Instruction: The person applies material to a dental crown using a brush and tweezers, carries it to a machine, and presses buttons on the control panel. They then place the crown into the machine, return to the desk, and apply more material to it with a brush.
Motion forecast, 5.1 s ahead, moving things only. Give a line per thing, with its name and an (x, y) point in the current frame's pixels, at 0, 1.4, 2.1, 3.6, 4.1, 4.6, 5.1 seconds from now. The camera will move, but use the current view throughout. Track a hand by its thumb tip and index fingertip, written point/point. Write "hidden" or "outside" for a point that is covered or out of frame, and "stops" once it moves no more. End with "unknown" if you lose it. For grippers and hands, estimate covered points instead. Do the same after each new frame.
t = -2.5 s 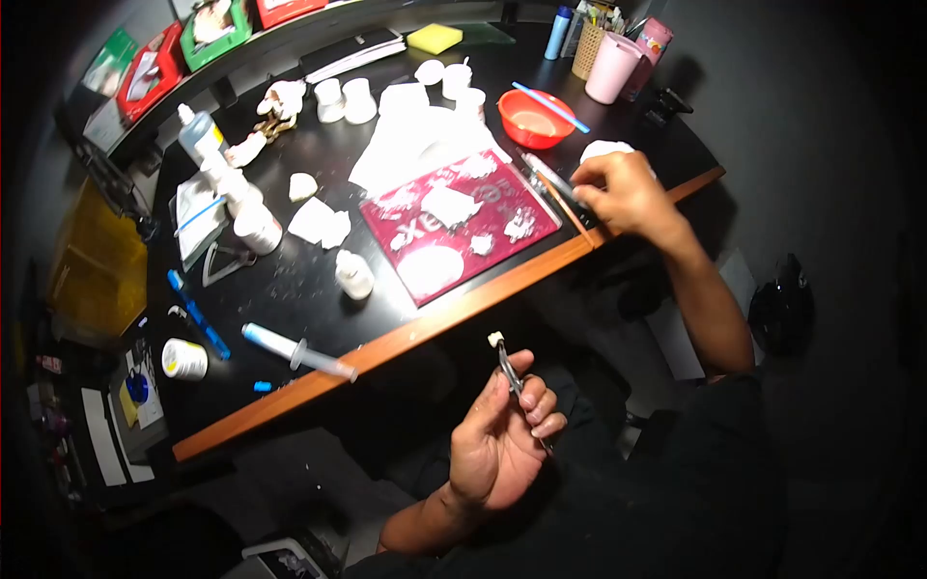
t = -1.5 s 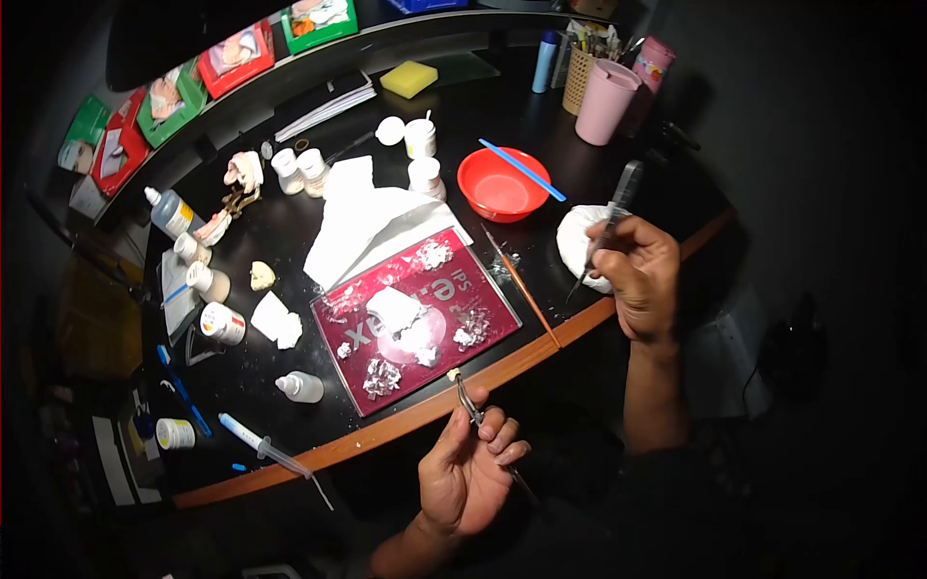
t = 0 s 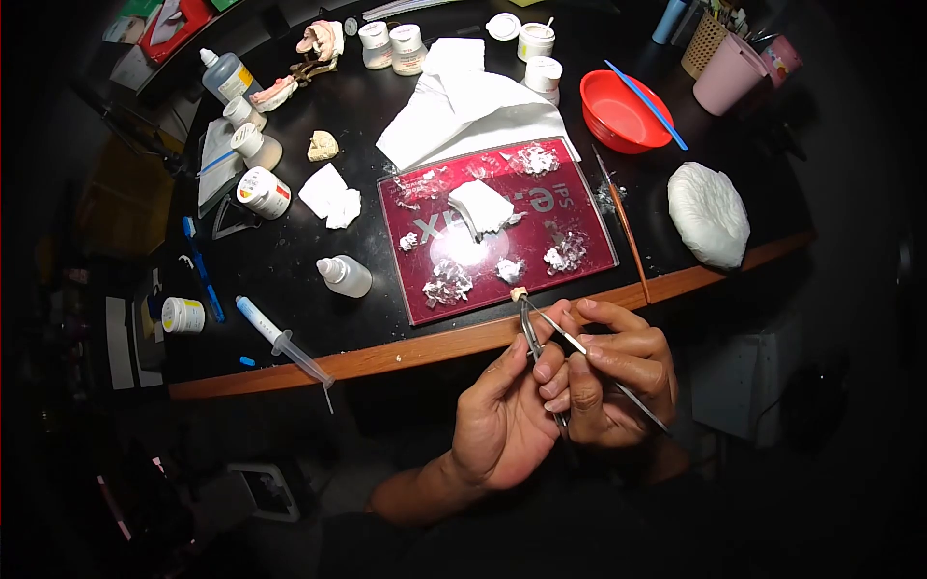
metal locking tweezers: (540, 362) (537, 362) (519, 380) (489, 417) (498, 311) (374, 214) (209, 159)
flat metal carving tool: (601, 369) (599, 374) (667, 228) (636, 219) stops
left hand: (509, 336)/(562, 304) (508, 340)/(561, 308) (503, 377)/(544, 332) (480, 427)/(488, 413) (446, 437)/(477, 325) (371, 223)/(390, 201) (197, 180)/(223, 128)
right hand: (570, 360)/(592, 349) (562, 371)/(586, 359) (663, 218)/(656, 208) (792, 232)/(796, 226) (784, 213)/(783, 203) (776, 210)/(773, 205) (807, 222)/(812, 205)

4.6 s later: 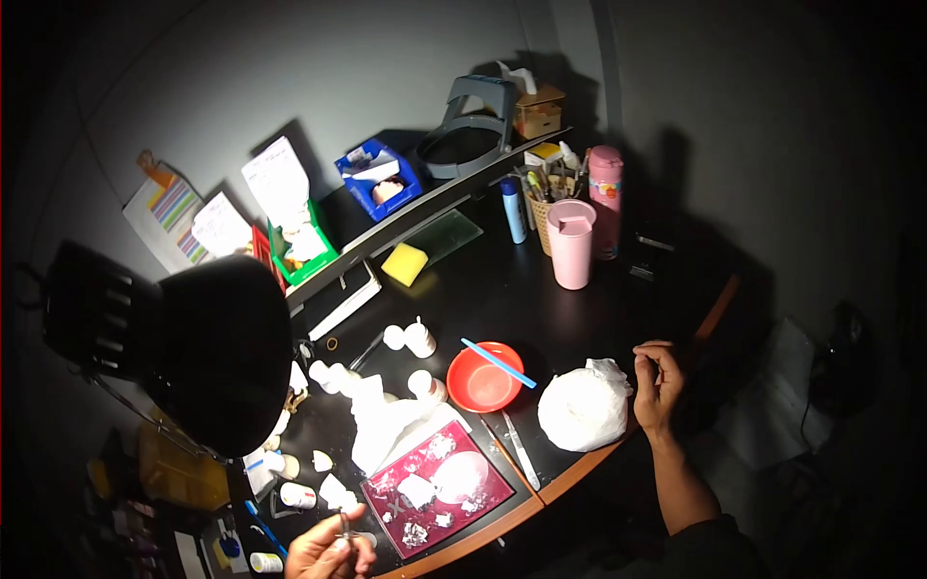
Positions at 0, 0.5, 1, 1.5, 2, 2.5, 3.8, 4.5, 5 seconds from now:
metal locking tweezers: (346, 531) (272, 513) (267, 504) (279, 509) (283, 519) (281, 511) (292, 513) stops
small ivory dental crown: hidden hidden (281, 494) (295, 513) (298, 527) (298, 514) (303, 519) (307, 512) (310, 509)
left hand: (344, 539)/(353, 520) (271, 522)/(271, 499) (269, 508)/(272, 500) (277, 508)/(271, 503) (282, 520)/(270, 516) (278, 515)/(268, 507) (285, 516)/(277, 508) stops
right hand: (642, 356)/(637, 355) (620, 404)/(615, 393) (341, 508)/(331, 500) (298, 526)/(281, 504) (309, 524)/(293, 513) (315, 516)/(303, 505) (309, 526)/(298, 510) (314, 517)/(305, 506) (319, 512)/(312, 503)

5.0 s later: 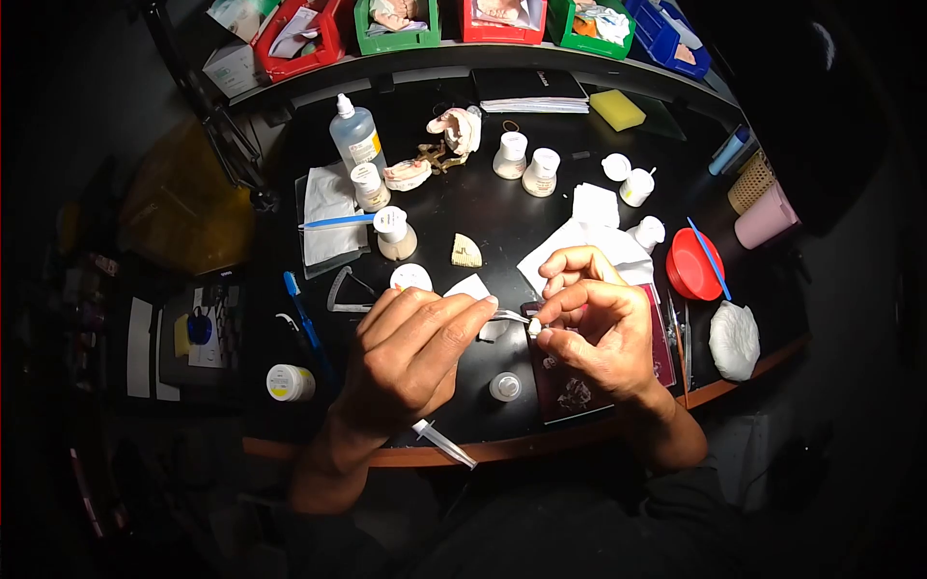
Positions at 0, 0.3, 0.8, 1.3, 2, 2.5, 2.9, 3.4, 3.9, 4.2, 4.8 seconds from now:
metal locking tweezers: (497, 314) (501, 320) (505, 334) (504, 327) (500, 318) (496, 312) (489, 310) (475, 315) (474, 327) (475, 327) (477, 306)
small ivory dental crown: (535, 327) (537, 333) (545, 348) (542, 337) (537, 326) (531, 322) (528, 314) (516, 305) (509, 311) (505, 314) (496, 292)
left hand: (453, 328)/(483, 302) (450, 331)/(485, 305) (470, 335)/(492, 320) (466, 331)/(488, 315) (462, 329)/(489, 306) (458, 328)/(482, 301) (458, 327)/(479, 296) (458, 327)/(469, 292) (451, 337)/(462, 303) (459, 350)/(461, 320) (463, 320)/(476, 294)
right hand: (536, 336)/(537, 319) (542, 344)/(543, 322) (549, 356)/(556, 330) (546, 347)/(551, 325) (545, 336)/(544, 315) (536, 334)/(537, 315) (539, 322)/(536, 298) (551, 309)/(539, 290) (549, 311)/(534, 293) (575, 300)/(567, 277) (700, 329)/(702, 323)

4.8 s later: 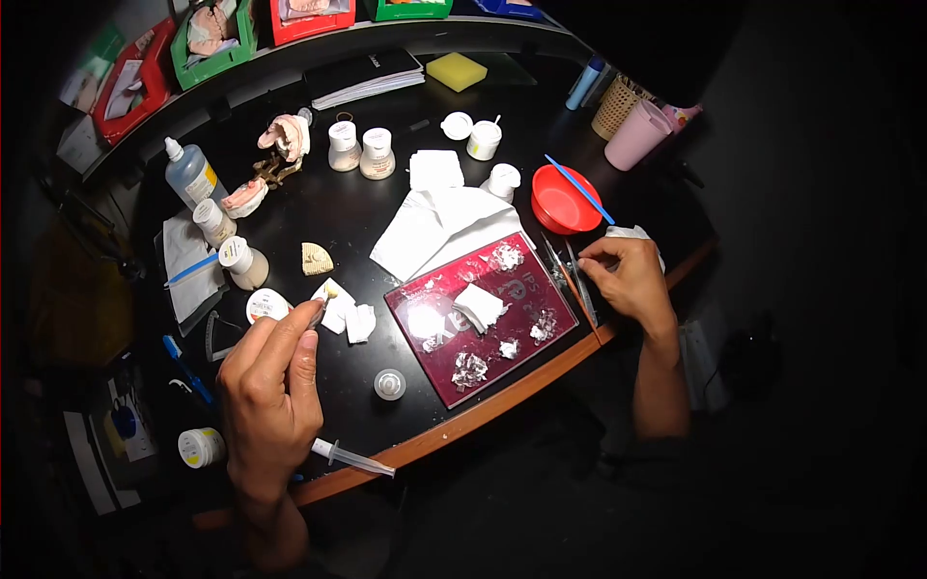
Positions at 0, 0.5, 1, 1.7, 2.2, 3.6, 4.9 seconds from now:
metal locking tweezers: (317, 314) (314, 323) (322, 329) (332, 329) (341, 332) (323, 358) (323, 361)
small ivory dental crown: (332, 292) (339, 294) (348, 302) (356, 308) (364, 308) (380, 347) (379, 354)
thin orange-handled brush: (574, 292) (558, 278) (588, 298) (625, 210) (687, 287) (470, 338) (469, 344)
left hand: (307, 333)/(313, 302) (311, 339)/(306, 319) (310, 344)/(310, 323) (323, 341)/(322, 323) (325, 346)/(325, 331) (338, 371)/(346, 333) (341, 378)/(346, 341)
right hand: (588, 262)/(587, 255) (562, 271)/(567, 266) (586, 262)/(582, 254) (597, 208)/(594, 208) (669, 267)/(668, 271) (450, 348)/(435, 338) (444, 353)/(428, 345)

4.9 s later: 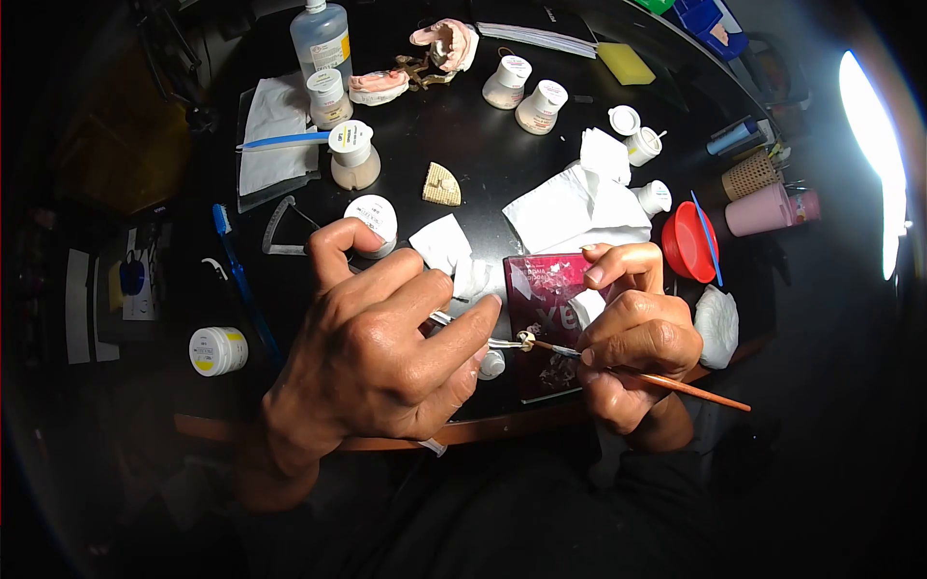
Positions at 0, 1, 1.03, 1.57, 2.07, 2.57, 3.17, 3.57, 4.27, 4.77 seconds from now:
metal locking tweezers: (448, 321) (445, 320) (445, 320) (490, 339) (484, 340) (480, 342) (479, 344) (482, 326) (480, 298) (474, 300)
small ivory dental crown: (526, 340) (526, 340) (526, 340) (525, 338) (516, 345) (507, 347) (505, 350) (513, 329) (515, 301) (512, 303)
thin orange-handled brush: (643, 376) (647, 376) (647, 376) (659, 372) (638, 383) (624, 395) (622, 397) (684, 366) (616, 426) (615, 424)
left hand: (466, 351)/(485, 307) (466, 349)/(486, 305) (466, 349)/(486, 305) (462, 340)/(482, 296) (457, 335)/(431, 339) (456, 332)/(421, 344) (454, 333)/(423, 345) (456, 320)/(441, 327) (466, 304)/(463, 293) (457, 306)/(464, 285)
right hand: (590, 365)/(593, 356) (597, 365)/(603, 359) (597, 365)/(602, 359) (612, 368)/(616, 358) (591, 373)/(591, 367) (573, 384)/(573, 379) (571, 386)/(569, 385) (643, 352)/(654, 344) (577, 400)/(582, 397) (575, 399)/(580, 397)

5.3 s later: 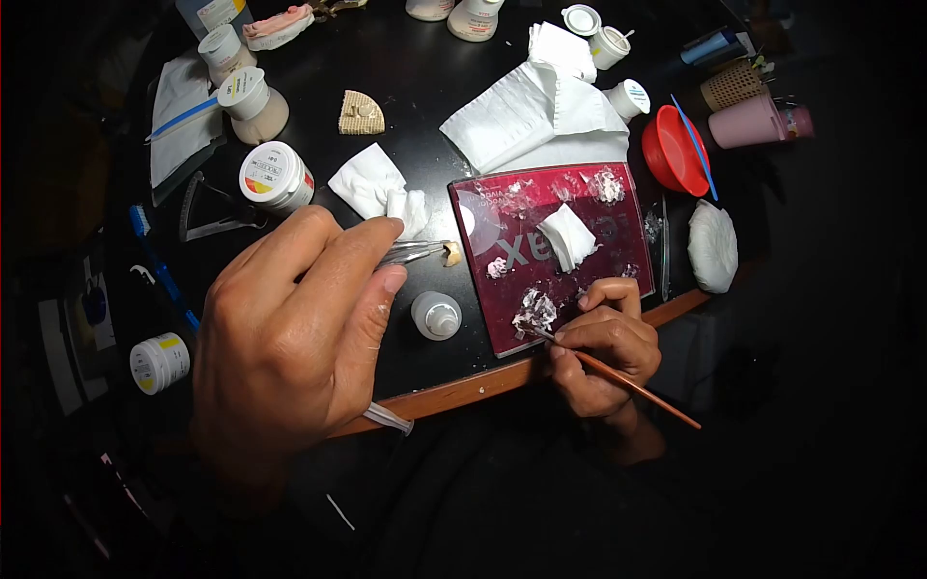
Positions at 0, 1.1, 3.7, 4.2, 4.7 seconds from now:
metal locking tweezers: (401, 252) (378, 276) (375, 283) stops
small ivory dental crown: (452, 253) (464, 284) (460, 292) stops
thin orange-handled brush: (614, 375) (578, 361) (565, 362) stops
left hand: (376, 271)/(388, 228) (391, 297)/(414, 237) stops
right hand: (562, 345)/(566, 344) (531, 355)/(530, 342) (513, 383)/(514, 342) stops

